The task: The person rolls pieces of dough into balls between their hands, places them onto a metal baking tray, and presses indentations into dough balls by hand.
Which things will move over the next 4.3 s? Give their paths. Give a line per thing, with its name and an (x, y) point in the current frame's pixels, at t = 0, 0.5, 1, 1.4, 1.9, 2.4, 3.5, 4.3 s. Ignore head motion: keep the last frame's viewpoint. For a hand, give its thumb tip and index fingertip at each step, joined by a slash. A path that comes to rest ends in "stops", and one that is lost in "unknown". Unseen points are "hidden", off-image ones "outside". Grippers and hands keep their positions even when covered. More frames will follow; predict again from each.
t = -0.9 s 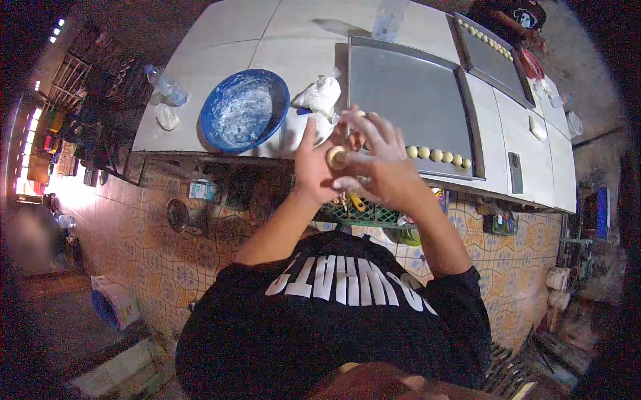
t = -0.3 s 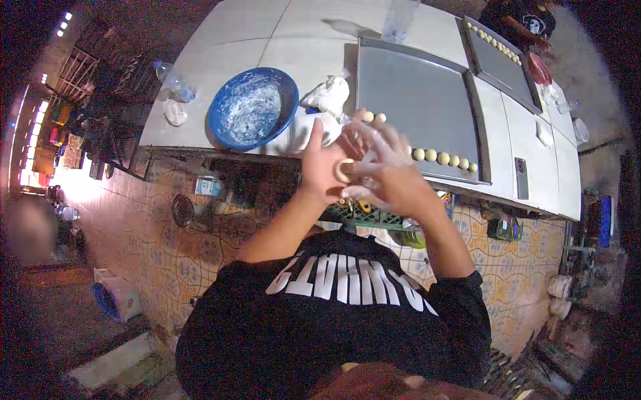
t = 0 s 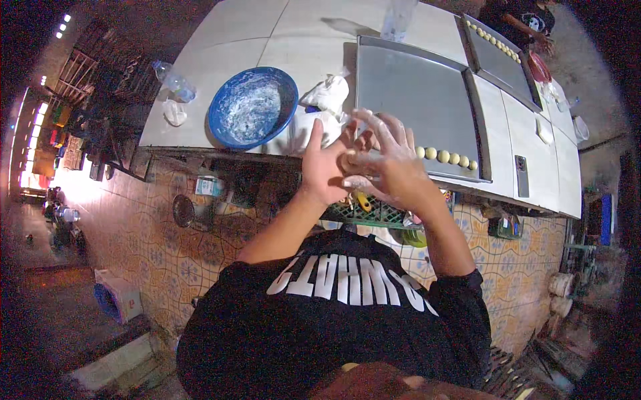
pale yellow dough ball: (347, 163) (342, 156) (356, 161) (373, 159) (374, 152) (378, 157) (379, 168) (375, 177)
left hand: (315, 118)/(363, 115) (319, 118)/(367, 114) (343, 121)/(388, 124) (356, 123)/(402, 127) (361, 122)/(402, 130) (365, 119)/(409, 128) (359, 120)/(403, 129) (359, 123)/(402, 131)
right hand: (346, 189)/(352, 162) (345, 193)/(351, 167) (359, 197)/(366, 172) (371, 192)/(377, 168) (375, 187)/(380, 168) (374, 183)/(378, 165) (375, 189)/(382, 168) (384, 197)/(384, 173)

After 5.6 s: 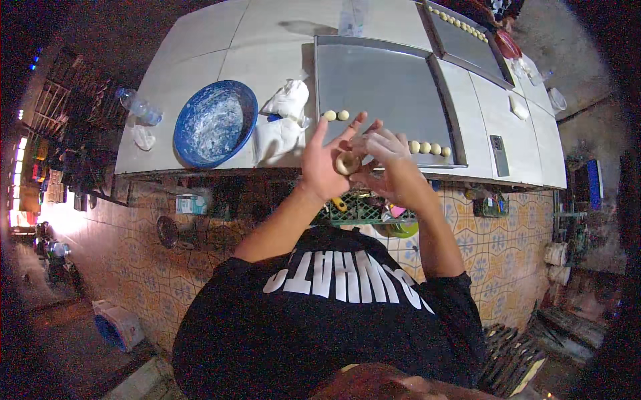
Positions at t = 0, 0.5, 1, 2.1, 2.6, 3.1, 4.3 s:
pale yellow dough ball: (347, 163) (345, 160) (337, 157) (358, 142) (355, 137) (347, 141) hidden
left hand: (323, 115)/(367, 115) (319, 115)/(365, 114) (319, 114)/(363, 112) (343, 112)/(382, 118) (337, 108)/(378, 112) (322, 106)/(362, 106) (345, 129)/(382, 141)
right hand: (358, 180)/(355, 156) (349, 184)/(347, 161) (343, 190)/(346, 166) (360, 179)/(365, 159) (353, 174)/(357, 148) (357, 158)/(349, 139) (359, 189)/(363, 169)

